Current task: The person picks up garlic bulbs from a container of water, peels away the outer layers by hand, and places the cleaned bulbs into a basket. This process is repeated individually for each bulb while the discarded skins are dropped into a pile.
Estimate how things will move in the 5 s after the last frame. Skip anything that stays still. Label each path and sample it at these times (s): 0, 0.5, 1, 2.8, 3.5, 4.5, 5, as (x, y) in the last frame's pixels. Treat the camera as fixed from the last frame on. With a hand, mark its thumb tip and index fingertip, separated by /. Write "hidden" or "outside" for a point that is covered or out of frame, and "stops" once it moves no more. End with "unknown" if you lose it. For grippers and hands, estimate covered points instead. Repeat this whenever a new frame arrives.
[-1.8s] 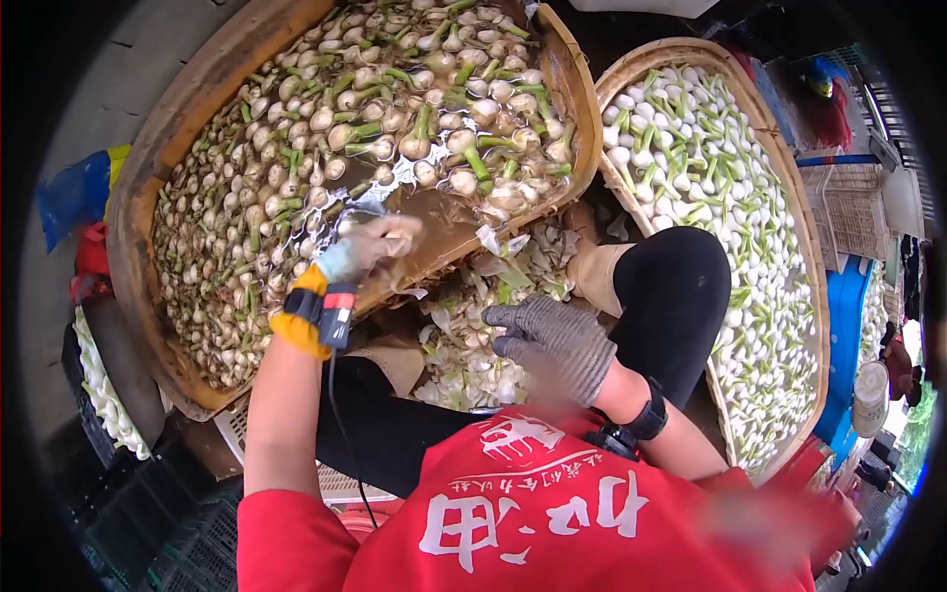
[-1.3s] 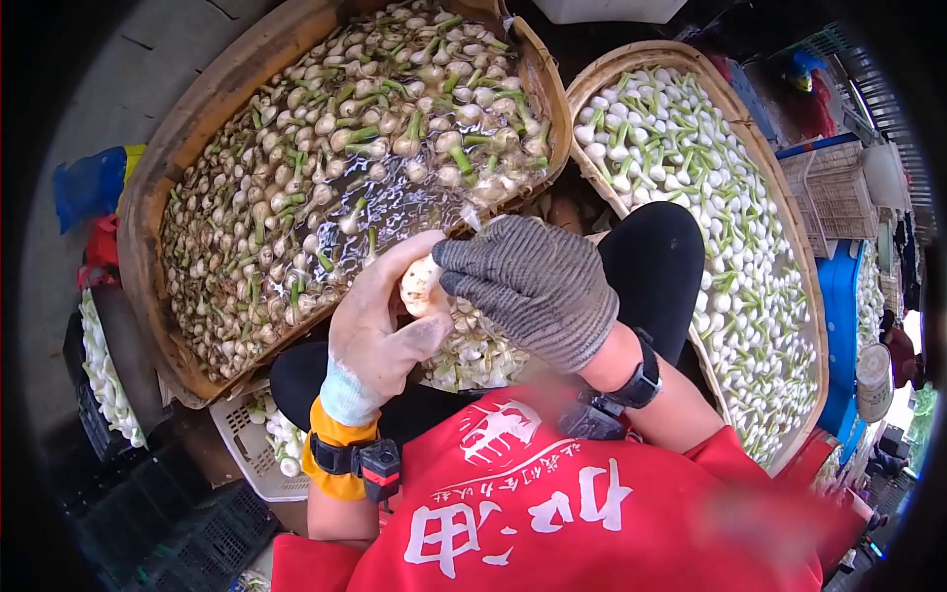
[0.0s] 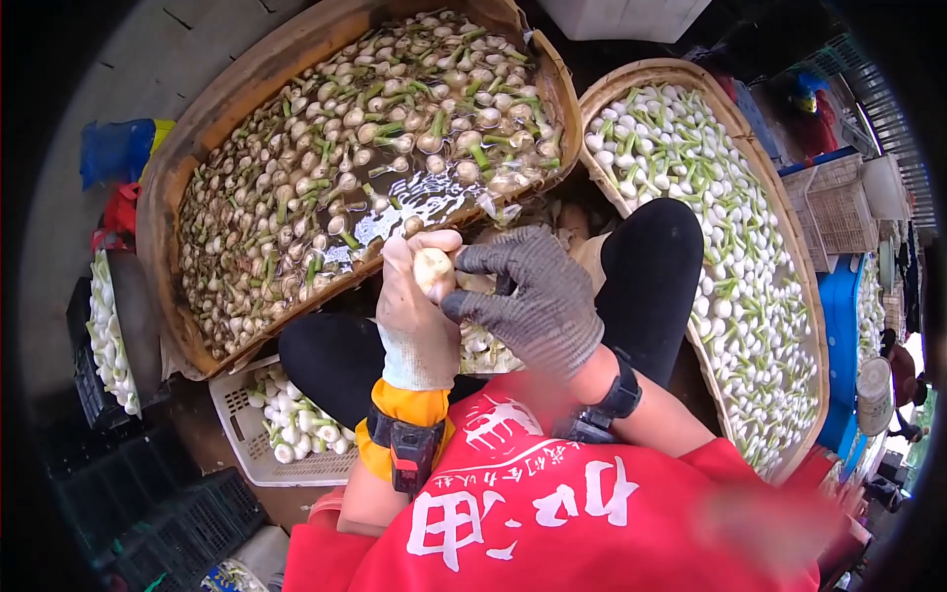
garlic bulb: (434, 271) (448, 282) (436, 285) (444, 261) (692, 179) hidden hidden
left hand: (444, 255)/(443, 244) (392, 261)/(450, 239) (474, 309)/(432, 240) (448, 287)/(453, 225) (343, 172)/(348, 168) (421, 195)/(437, 188) (407, 227)/(416, 191)
right hand: (457, 300)/(464, 267) (475, 260)/(487, 253) (467, 284)/(473, 267) (473, 285)/(469, 272) (475, 314)/(472, 294) (467, 250)/(460, 231) (452, 263)/(461, 255)

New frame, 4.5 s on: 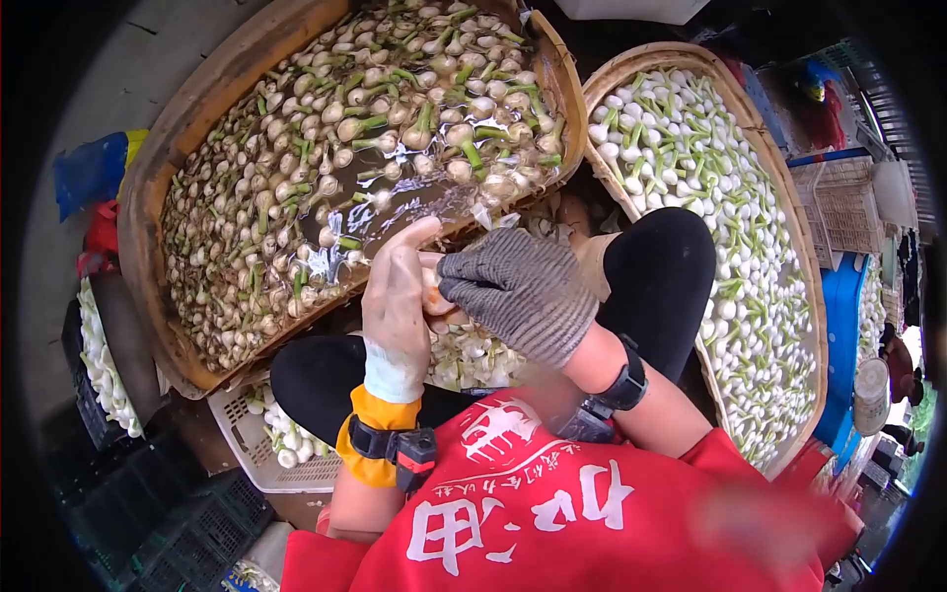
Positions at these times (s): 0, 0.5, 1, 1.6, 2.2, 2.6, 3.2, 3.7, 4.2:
garlic bulb with green stem: (434, 289) (424, 304) (422, 351) (430, 346) (449, 347) (438, 269) (639, 194) hidden hidden
left hand: (404, 246)/(423, 222) (389, 304)/(398, 242) (377, 345)/(424, 317) (416, 309)/(415, 295) (398, 274)/(422, 263) (421, 230)/(420, 207) (282, 282)/(305, 249) (360, 263)/(373, 250) (334, 217)/(403, 222)
right hand: (461, 295)/(452, 274) (445, 325)/(455, 314) (439, 317)/(443, 264) (443, 314)/(441, 309) (484, 371)/(480, 357) (518, 421)/(509, 424) (633, 217)/(596, 174) (469, 310)/(465, 283) (454, 275)/(448, 253)

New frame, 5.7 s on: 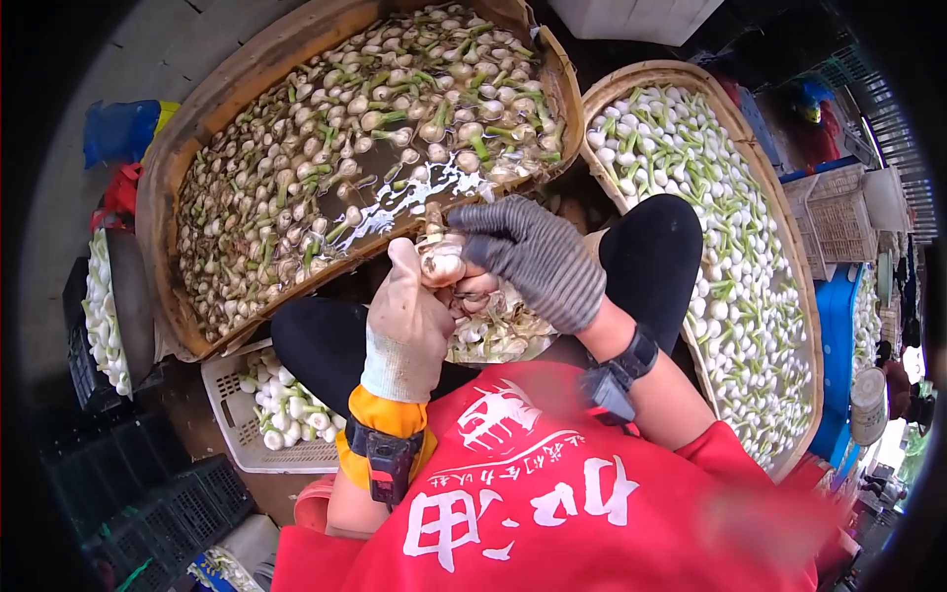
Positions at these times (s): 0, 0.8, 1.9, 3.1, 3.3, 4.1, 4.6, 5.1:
garlic bulb with green stem: (440, 259) (441, 282) hidden (465, 291) (466, 300) (430, 279) (438, 301) (395, 271)
left hand: (390, 244)/(455, 252) (395, 240)/(457, 264) (407, 231)/(416, 236) (470, 302)/(455, 231) (472, 282)/(460, 260) (379, 240)/(415, 223) (413, 268)/(425, 245) (360, 244)/(380, 232)
right hand: (479, 249)/(461, 225) (461, 245)/(462, 221) (506, 272)/(512, 257) (491, 260)/(481, 246) (479, 278)/(480, 268) (470, 264)/(477, 249) (437, 256)/(447, 253) (487, 297)/(499, 264)

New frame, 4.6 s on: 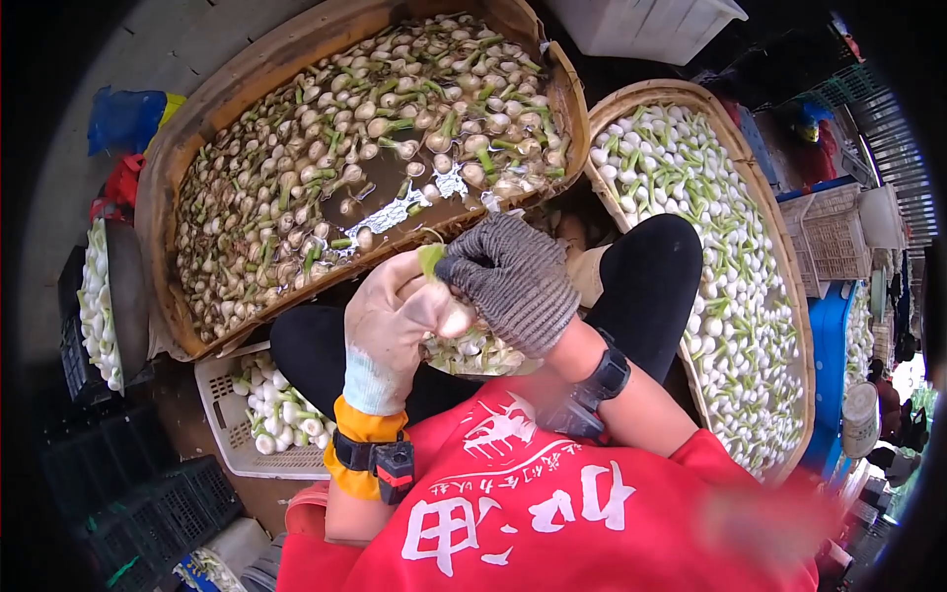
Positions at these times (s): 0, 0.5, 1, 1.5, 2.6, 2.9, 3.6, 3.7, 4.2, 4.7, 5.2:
garlic bulb with green stem: (450, 312) (406, 281) (698, 152) hidden hidden hidden hidden hidden hidden hidden hidden
garlic bulb with thick green stem: hidden hidden (358, 229) (399, 215) (446, 280) (446, 305) (709, 159) (701, 148) hidden hidden hidden
garlic bulb with green stem: hidden hidden hidden hidden hidden hidden hidden hidden (384, 217) (436, 234) (444, 264)
left hand: (428, 279)/(439, 256) (373, 252)/(391, 241) (336, 255)/(335, 252) (412, 199)/(415, 214) (409, 247)/(462, 255) (440, 268)/(470, 282) (450, 294)/(445, 285) (402, 229)/(411, 234) (386, 194)/(400, 204) (398, 210)/(444, 219) (418, 228)/(460, 261)
right hand: (451, 268)/(460, 266) (493, 310)/(506, 278) (656, 180)/(602, 162) (498, 260)/(504, 286) (569, 137)/(569, 138) (494, 242)/(478, 225) (666, 195)/(697, 181) (596, 205)/(625, 189) (483, 260)/(483, 244) (462, 249)/(460, 224) (456, 290)/(466, 282)

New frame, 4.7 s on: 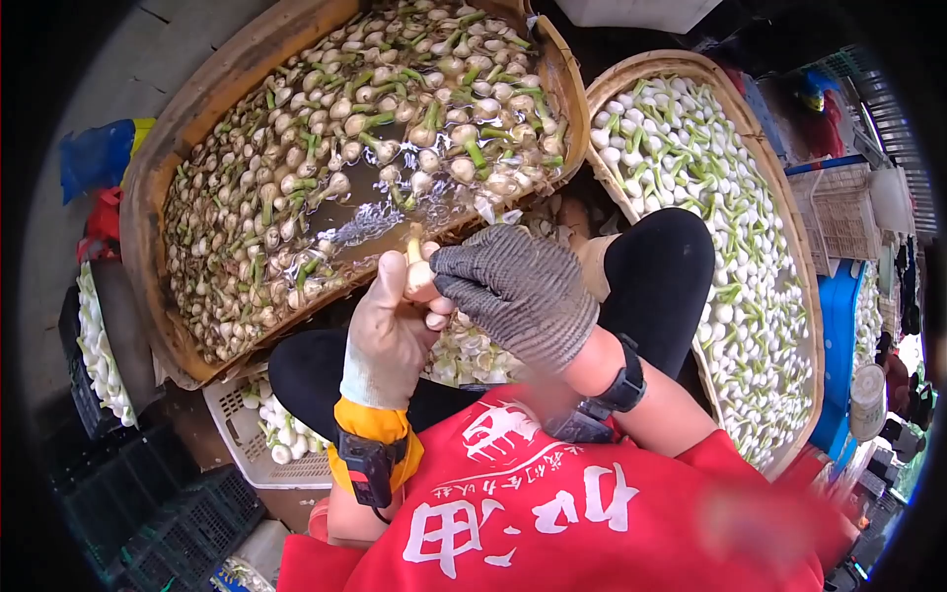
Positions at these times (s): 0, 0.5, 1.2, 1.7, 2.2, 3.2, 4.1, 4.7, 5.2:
garlic bulb with green stem: (420, 277) (432, 318) (458, 383) (486, 361) (463, 359) (515, 323) hidden hidden hidden
garlic bulb with green stem: hidden hidden hidden hidden hidden hidden (402, 176) (428, 259) (409, 281)
left hand: (375, 254)/(429, 252) (395, 293)/(450, 310) (448, 343)/(477, 348) (457, 337)/(483, 330) (448, 348)/(479, 339) (425, 334)/(414, 305) (386, 154)/(413, 158) (393, 235)/(395, 200) (418, 288)/(408, 254)
right hand: (451, 294)/(446, 264) (448, 341)/(459, 330) (452, 352)/(476, 321) (451, 331)/(469, 279) (447, 336)/(476, 303) (540, 319)/(544, 294) (507, 267)/(513, 248) (455, 275)/(459, 261) (443, 297)/(451, 287)

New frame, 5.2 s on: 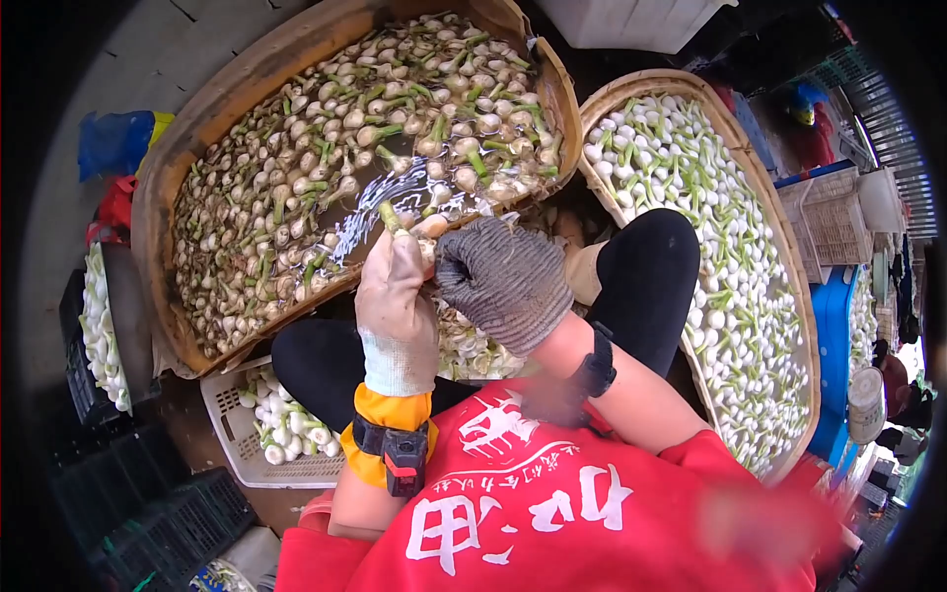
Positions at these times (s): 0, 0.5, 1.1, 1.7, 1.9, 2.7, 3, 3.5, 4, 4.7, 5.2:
garlic bulb with green stem: (416, 252) (421, 313) (452, 323) hidden hidden hidden hidden hidden hidden hidden hidden
garlic bulb with green stem: hidden hidden hidden hidden hidden (444, 254) (425, 269) (444, 306) (461, 337) hidden hidden
left hand: (424, 258)/(417, 228) (400, 285)/(445, 274) (442, 308)/(465, 295) (413, 166)/(426, 176) (448, 168)/(454, 179) (430, 231)/(424, 202) (407, 258)/(424, 238) (430, 287)/(466, 301) (433, 285)/(456, 288) (425, 178)/(413, 188) (429, 150)/(462, 169)
right hand: (446, 267)/(454, 259) (525, 149)/(528, 154) (463, 303)/(469, 281) (518, 248)/(525, 231) (505, 252)/(511, 236) (462, 275)/(463, 264) (443, 292)/(452, 279) (451, 264)/(457, 268) (455, 305)/(467, 278) (507, 257)/(518, 243) (508, 240)/(507, 231)

